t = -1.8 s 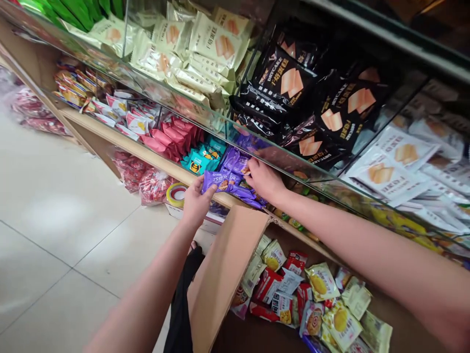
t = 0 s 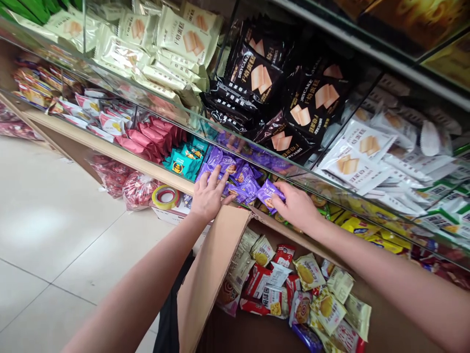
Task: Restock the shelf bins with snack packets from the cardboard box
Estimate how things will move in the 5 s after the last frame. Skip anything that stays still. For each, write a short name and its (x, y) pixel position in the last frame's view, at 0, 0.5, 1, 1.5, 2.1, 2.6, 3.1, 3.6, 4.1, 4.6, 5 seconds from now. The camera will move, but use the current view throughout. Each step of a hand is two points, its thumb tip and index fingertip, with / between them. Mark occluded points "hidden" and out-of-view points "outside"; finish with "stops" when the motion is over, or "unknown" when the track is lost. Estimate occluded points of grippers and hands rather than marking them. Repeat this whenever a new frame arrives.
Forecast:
purple snack packet: (269, 194) (236, 171) (230, 166) (228, 167) (226, 162) stops
purple snack packet: hidden hidden hidden hidden hidden (247, 190) (247, 181) (245, 180) (242, 175) (236, 185) (240, 184)
left hand: (234, 197)/(228, 174) (234, 198)/(226, 175) (235, 197)/(230, 171) (236, 196)/(228, 169) (232, 198)/(225, 187) (232, 196)/(223, 189) (232, 193)/(228, 180) (227, 185)/(224, 181) (228, 183)/(225, 180) (211, 185)/(211, 176) (234, 189)/(230, 184)
right hand: (273, 196)/(270, 187) (244, 173)/(245, 170) (231, 171)/(238, 164) (237, 162)/(237, 158) (243, 181)/(248, 175) (250, 199)/(246, 182) (250, 190)/(251, 176) (253, 190)/(250, 176) (233, 194)/(237, 185) (243, 185)/(243, 190) (249, 192)/(245, 194)

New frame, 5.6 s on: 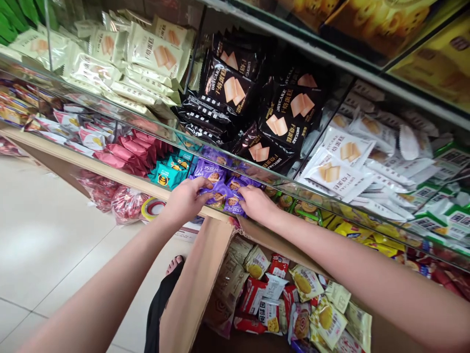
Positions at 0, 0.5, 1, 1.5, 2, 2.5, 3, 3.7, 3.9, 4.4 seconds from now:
purple snack packet: (234, 203) (235, 202) (251, 201) (238, 187) (235, 185) (254, 202) hidden hidden hidden hidden
purple snack packet: (218, 197) (224, 205) (229, 202) (228, 197) (227, 204) stops
left hand: (215, 195)/(214, 191) (225, 200)/(230, 203) (226, 195)/(231, 189) (228, 196)/(226, 191) (228, 203)/(226, 189) (227, 202)/(228, 187) (212, 200)/(207, 197) (229, 215)/(226, 211) stops
right hand: (243, 199)/(239, 199) (242, 203)/(239, 196) (249, 204)/(253, 196) (234, 206)/(238, 192) (247, 188)/(242, 185) (257, 207)/(258, 206) (243, 193)/(237, 191) (235, 184)/(231, 184) (243, 181)/(239, 183) (242, 185)/(238, 189)

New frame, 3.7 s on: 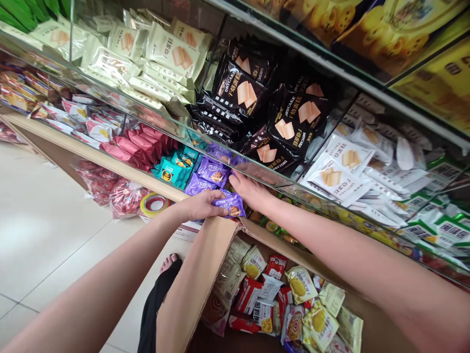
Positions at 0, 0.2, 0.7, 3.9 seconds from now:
purple snack packet: (292, 346) (292, 346) (292, 346) outside
left hand: (231, 213)/(228, 209) (230, 212)/(227, 209) (232, 212)/(228, 208) (217, 341)/(222, 295)
right hand: (237, 183)/(233, 183) (245, 181)/(241, 183) (244, 185)/(239, 189) (308, 352)/(308, 343)

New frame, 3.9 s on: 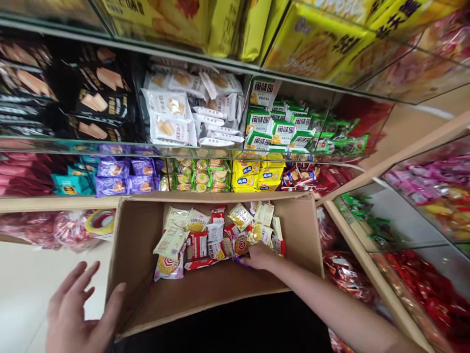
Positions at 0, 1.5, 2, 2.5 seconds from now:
purple snack packet: (243, 260) (132, 176) (132, 176) (134, 172)
left hand: (125, 287)/(99, 259) (55, 199)/(65, 190) (133, 188)/(117, 170) (137, 189)/(130, 171)
right hand: (241, 261)/(246, 256) (132, 181)/(135, 177) (139, 178)/(140, 172) (139, 172)/(137, 168)

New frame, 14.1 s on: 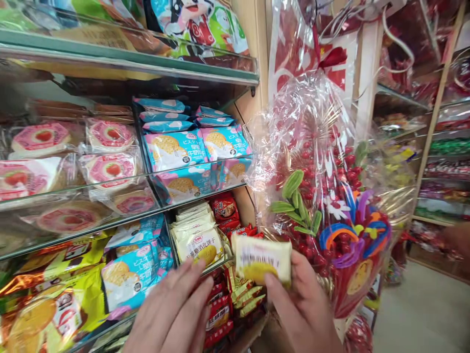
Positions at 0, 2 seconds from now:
cream biscuit packet: (261, 260) (199, 212)
left hand: (204, 313)/(219, 279) (212, 279)/(213, 243)
right hand: (264, 283)/(266, 253) (190, 198)/(193, 198)

